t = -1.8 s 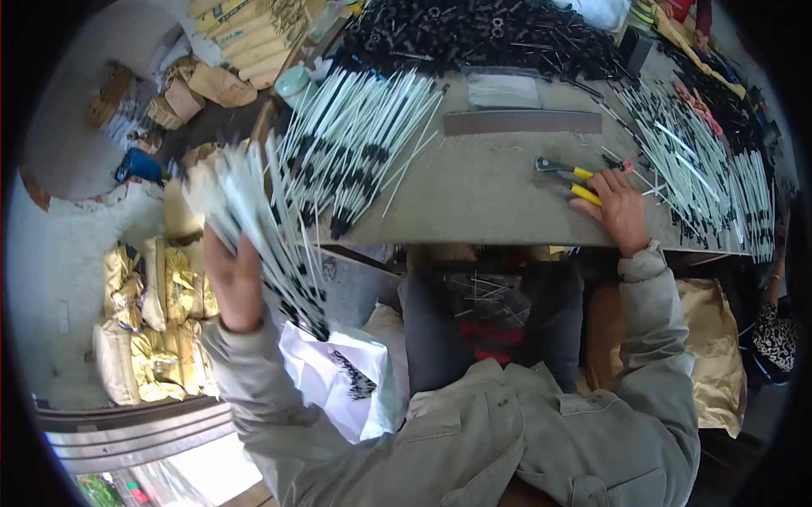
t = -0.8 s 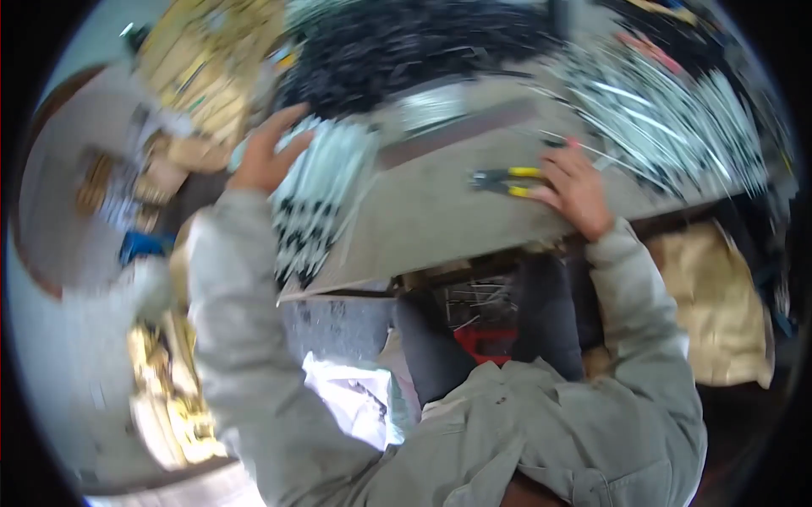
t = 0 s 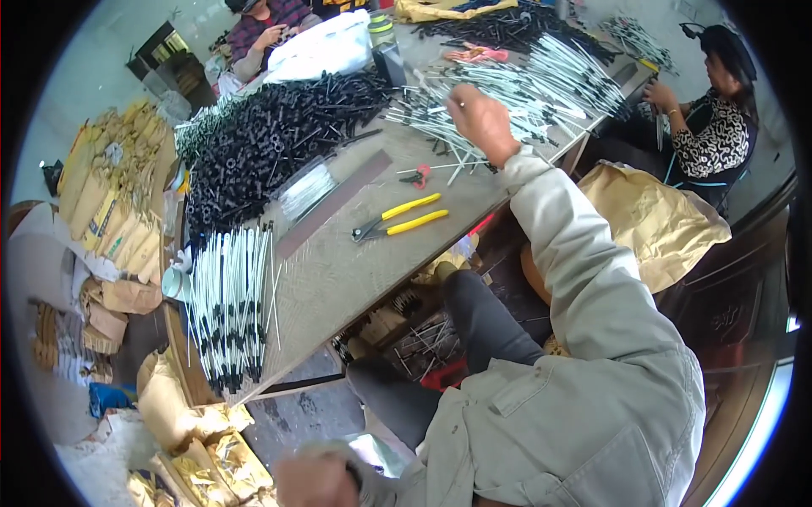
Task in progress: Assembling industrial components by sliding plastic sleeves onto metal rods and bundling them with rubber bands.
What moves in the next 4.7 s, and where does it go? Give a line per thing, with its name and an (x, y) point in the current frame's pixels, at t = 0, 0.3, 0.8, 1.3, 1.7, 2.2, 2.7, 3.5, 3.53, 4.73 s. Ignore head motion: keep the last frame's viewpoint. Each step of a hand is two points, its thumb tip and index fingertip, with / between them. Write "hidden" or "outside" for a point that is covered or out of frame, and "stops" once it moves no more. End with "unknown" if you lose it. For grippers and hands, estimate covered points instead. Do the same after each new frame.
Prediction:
bundle of white rods with black fittings: hidden hidden (508, 92) (568, 213) (451, 280) (387, 354) (372, 346) (413, 350) (414, 349) (380, 304)
small red and black tool: (417, 176) (417, 176) (417, 176) (417, 176) (417, 176) (409, 186) (373, 209) stops
left hand: outside/(306, 485) (448, 359)/(450, 352) (494, 316)/(496, 306) (484, 281)/(494, 276) (440, 277)/(442, 258) (371, 335)/(374, 323) (345, 338)/(347, 330) (381, 337)/(402, 334) (383, 337)/(404, 335) (342, 295)/(346, 278)
right hand: (445, 108)/(453, 102) (533, 130)/(540, 136) (499, 119)/(504, 122) (593, 192)/(583, 171) (481, 308)/(474, 294) (424, 182)/(417, 175) (393, 191)/(379, 180) (495, 159)/(489, 171) (493, 157)/(486, 169) (477, 333)/(468, 331)

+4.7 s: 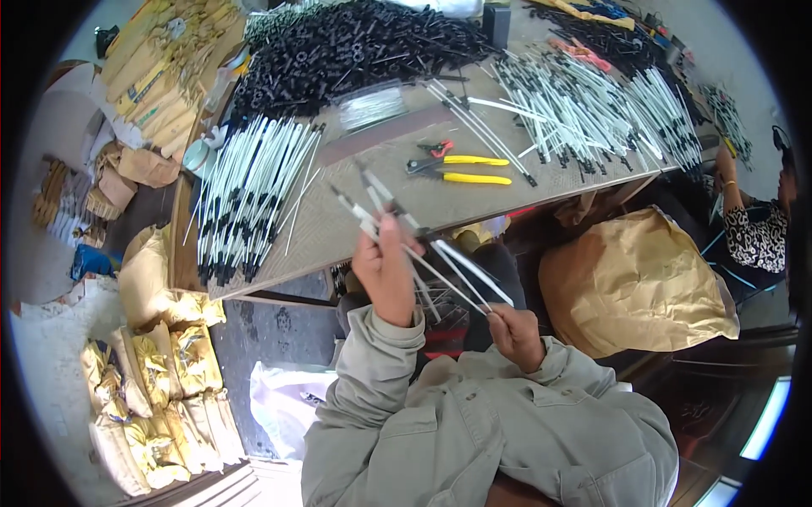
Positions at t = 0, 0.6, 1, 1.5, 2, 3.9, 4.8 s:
bundle of white rods with black fittings: (412, 247) (330, 347) (389, 273) (394, 299) (388, 321) (461, 271) (374, 289)
left hand: (381, 223)/(389, 207) (263, 341)/(273, 316) (358, 261)/(360, 241) (299, 289)/(308, 265) (324, 347)/(358, 327) (464, 249)/(478, 235) (347, 275)/(353, 253)
right hand: (494, 313)/(485, 308) (488, 131)/(496, 136) (461, 295)/(466, 296) (467, 290)/(465, 281) (561, 104)/(569, 105) (704, 303)/(715, 295) (549, 103)/(559, 102)

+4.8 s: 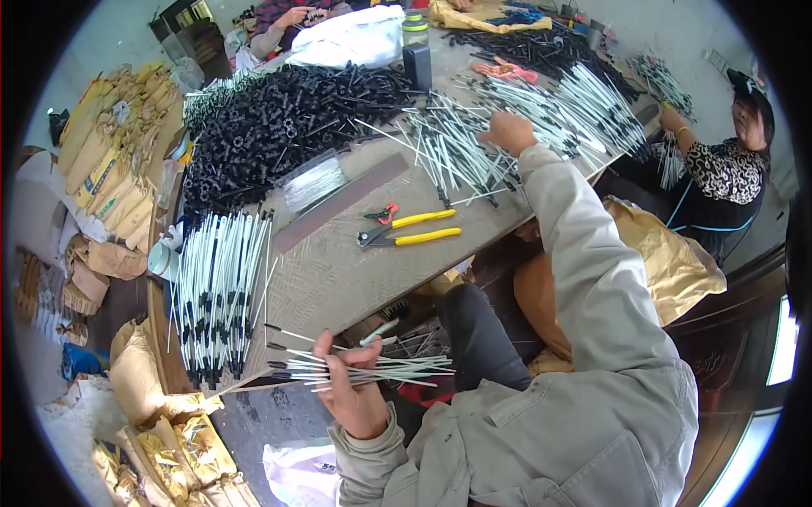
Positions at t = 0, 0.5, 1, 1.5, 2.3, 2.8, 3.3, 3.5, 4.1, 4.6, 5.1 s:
bundle of white rods with black fittings: (355, 368) (406, 361) (381, 356) (363, 369) (399, 366) (388, 365) (359, 405) (361, 400) (412, 376) (371, 348) (377, 361)
left hand: (326, 361)/(327, 337) (393, 339)/(406, 320) (338, 349)/(349, 317) (313, 354)/(312, 345) (381, 346)/(400, 332) (362, 353)/(371, 337) (311, 404)/(293, 376) (334, 398)/(319, 373) (403, 362)/(415, 346) (359, 337)/(365, 314) (381, 361)/(381, 344)
right hand: (484, 133)/(494, 129) (473, 185)/(482, 186) (445, 354)/(454, 358) (448, 179)/(449, 175) (554, 127)/(535, 126) (456, 347)/(448, 339) (509, 140)/(518, 130) (505, 144)/(510, 135) (548, 94)/(553, 86) (436, 336)/(430, 321) (427, 345)/(417, 329)

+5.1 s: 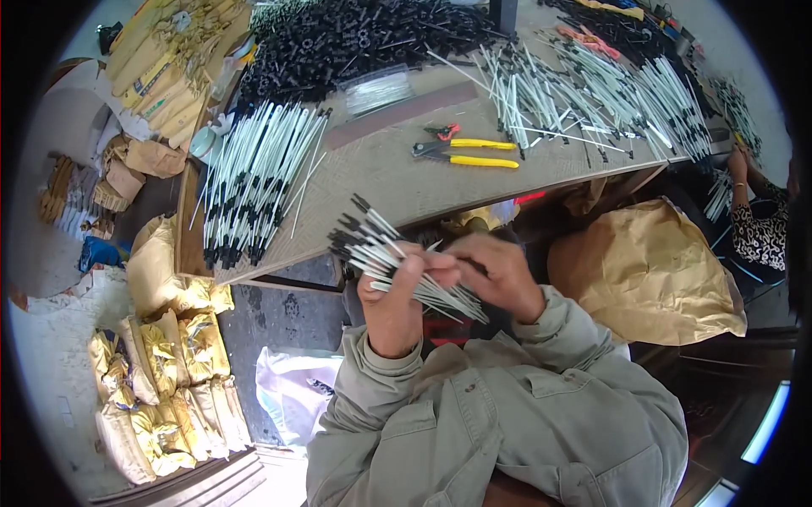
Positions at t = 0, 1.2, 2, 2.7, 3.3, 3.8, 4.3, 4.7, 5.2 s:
bundle of white rods with black fittings: (403, 266) (439, 290) (383, 333) (399, 243) (392, 241) (393, 218) (385, 222) (388, 215) (389, 214)
left hand: (409, 262)/(414, 245) (466, 303)/(469, 284) (336, 423)/(361, 359) (417, 286)/(429, 263) (414, 270)/(418, 249) (405, 250)/(415, 228) (401, 231)/(407, 218) (403, 230)/(408, 213) (401, 232)/(405, 221)
right hand: (458, 266)/(453, 246) (531, 228)/(470, 186) (449, 353)/(398, 316) (418, 151)/(402, 131) (374, 140)/(379, 143) (382, 84)/(385, 79) (435, 205)/(413, 193) (444, 211)/(422, 194) (445, 213)/(423, 196)

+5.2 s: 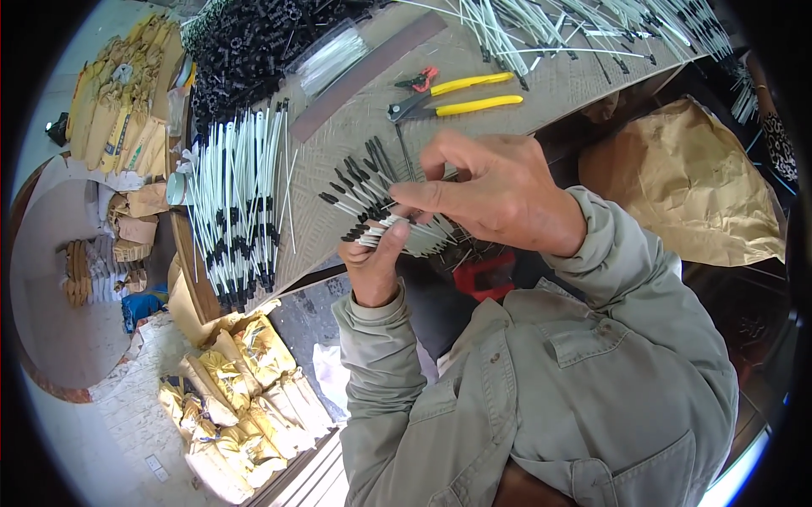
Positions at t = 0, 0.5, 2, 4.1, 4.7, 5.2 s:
bundle of white rods with black fittings: (381, 209) (381, 210) (382, 214) (398, 218) (395, 209) (386, 205)
thin metal wire: (392, 202) (386, 208) (386, 213) hidden (411, 201) (380, 189)
left hand: (400, 226)/(402, 211) (402, 223)/(398, 211) (380, 237)/(377, 236) (433, 236)/(433, 213) (425, 224)/(427, 199) (416, 213)/(420, 192)
right hand: (444, 197)/(407, 192) (439, 201)/(400, 198) (430, 197)/(409, 200) (410, 205)/(374, 203) (332, 55)/(331, 48) (322, 51)/(326, 48)

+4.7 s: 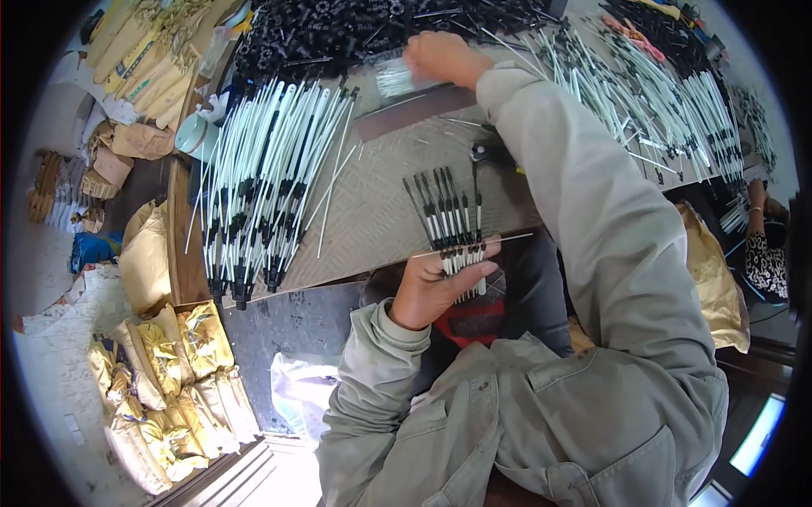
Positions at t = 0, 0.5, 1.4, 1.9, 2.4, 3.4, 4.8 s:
thin metal wire: (476, 245) (449, 223) (436, 233) (439, 238) (437, 237) (438, 236) (439, 246)
thin metal wire: hidden (419, 60) (484, 178) (478, 186) (479, 188) (476, 185) (459, 193)
left hand: (484, 270)/(492, 247) (478, 257)/(485, 238) (474, 257)/(482, 242) (474, 261)/(484, 245) (475, 263)/(484, 246) (475, 265)/(485, 246) (475, 271)/(485, 251)
right hand: (412, 67)/(413, 60) (428, 62)/(430, 60) (523, 187)/(502, 174) (504, 187)/(496, 180) (497, 200)/(473, 189) (485, 196)/(476, 187) (471, 203)/(449, 195)

